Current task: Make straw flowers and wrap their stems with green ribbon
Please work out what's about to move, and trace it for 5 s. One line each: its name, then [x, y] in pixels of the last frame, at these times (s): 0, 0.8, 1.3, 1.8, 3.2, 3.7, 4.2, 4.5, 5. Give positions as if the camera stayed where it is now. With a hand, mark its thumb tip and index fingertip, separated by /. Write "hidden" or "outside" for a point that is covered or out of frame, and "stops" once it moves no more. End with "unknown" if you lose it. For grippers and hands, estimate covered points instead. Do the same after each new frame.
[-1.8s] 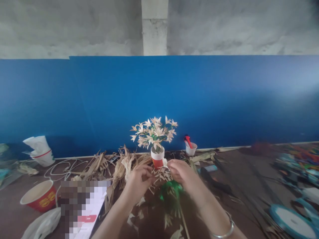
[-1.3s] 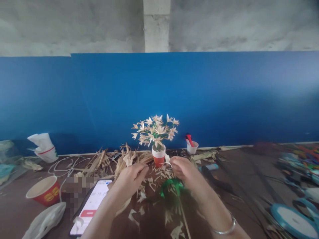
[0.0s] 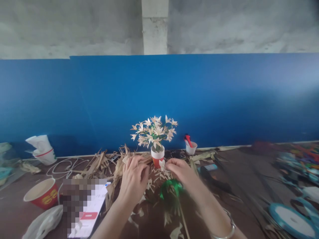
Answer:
small straw flower on a stem: [162, 164] [156, 172] [149, 165] stops
left hand: [145, 170]/[152, 166] [156, 175]/[156, 176] [150, 164]/[152, 169] stops
right hand: [166, 166]/[167, 171] [161, 168]/[162, 174] [155, 173]/[154, 177] stops

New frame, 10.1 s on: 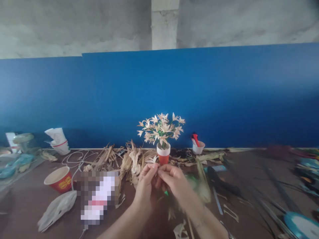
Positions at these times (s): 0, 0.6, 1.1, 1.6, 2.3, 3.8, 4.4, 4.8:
left hand: [157, 165]/[157, 170] [154, 162]/[152, 167] [156, 165]/[154, 170] [154, 161]/[155, 160] [154, 162]/[154, 166] [153, 164]/[152, 168] stops
right hand: [157, 169]/[158, 177] [155, 173]/[156, 176] [155, 173]/[158, 177] [157, 168]/[158, 173] [154, 172]/[156, 176] [155, 179]/[155, 181] [156, 181]/[155, 183] [157, 182]/[156, 184]

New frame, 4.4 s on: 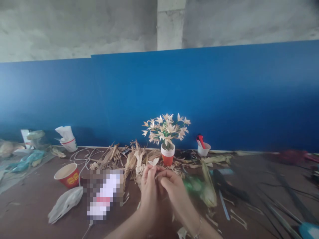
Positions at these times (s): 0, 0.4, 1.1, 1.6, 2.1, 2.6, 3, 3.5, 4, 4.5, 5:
small straw flower on a stem: [155, 162] [154, 163] [154, 163] [158, 158] [157, 158] [159, 158] [166, 161] [169, 159] [166, 157] [165, 157] [164, 154]
black hot glue gun: [224, 185] [224, 185] [224, 185] [224, 185] [224, 185] [224, 185] [224, 185] [224, 185] [224, 185] [220, 179] [200, 165]
left hand: [157, 166]/[156, 169] [157, 166]/[157, 170] [157, 166]/[157, 170] [158, 164]/[158, 163] [158, 163]/[158, 165] [160, 165]/[160, 165] [167, 169]/[166, 169] [169, 170]/[171, 170] [166, 169]/[165, 171] [166, 169]/[163, 170] [163, 163]/[162, 166]
right hand: [160, 181]/[159, 183] [161, 182]/[160, 184] [161, 183]/[160, 185] [159, 172]/[160, 177] [160, 172]/[161, 178] [160, 170]/[157, 170] [170, 166]/[166, 168] [169, 163]/[171, 168] [200, 172]/[194, 166] [229, 187]/[224, 178] [193, 171]/[192, 164]

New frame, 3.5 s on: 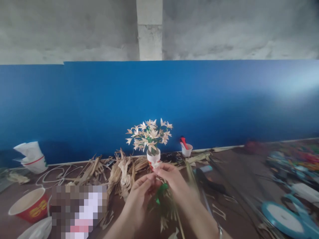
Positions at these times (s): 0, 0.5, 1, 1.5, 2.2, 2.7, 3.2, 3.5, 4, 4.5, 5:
small straw flower on a stem: [154, 165] [151, 164] [151, 164] [149, 161] [150, 164] [152, 164] stops
black hot glue gun: [207, 183] [207, 183] [202, 176] [182, 167] [167, 177] stops
left hand: [155, 176]/[157, 176] [152, 176]/[152, 178] [151, 175]/[150, 177] [148, 170]/[148, 173] [152, 171]/[152, 176] [151, 171]/[152, 178] [152, 172]/[154, 180] [152, 172]/[154, 179] [152, 172]/[153, 182] stops
right hand: [154, 169]/[156, 174] [184, 172]/[179, 168] [210, 182]/[206, 174] [176, 173]/[175, 166] [167, 182]/[164, 182] [168, 181]/[167, 180] [169, 180]/[168, 179] stops

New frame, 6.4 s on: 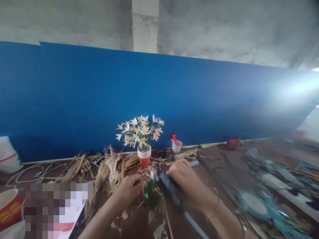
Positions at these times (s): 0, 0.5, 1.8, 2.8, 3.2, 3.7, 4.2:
small straw flower on a stem: [152, 175] [133, 155] [144, 160] [144, 160] [145, 160] [147, 162] [148, 163]
black hot glue gun: [169, 187] [192, 176] [194, 177] stops
green ribbon: [152, 187] [152, 187] [143, 167] [142, 170] [142, 170] [143, 171] [143, 172]
left hand: [148, 182]/[143, 192] [134, 163]/[134, 168] [143, 168]/[142, 175] [143, 169]/[141, 176] [144, 171]/[141, 176] [145, 172]/[144, 178] [147, 172]/[145, 181]
right hand: [169, 180]/[168, 179] [203, 182]/[196, 174] [148, 167]/[147, 171] [148, 169]/[152, 173] [149, 168]/[149, 171] [148, 166]/[152, 170] [148, 166]/[151, 170]

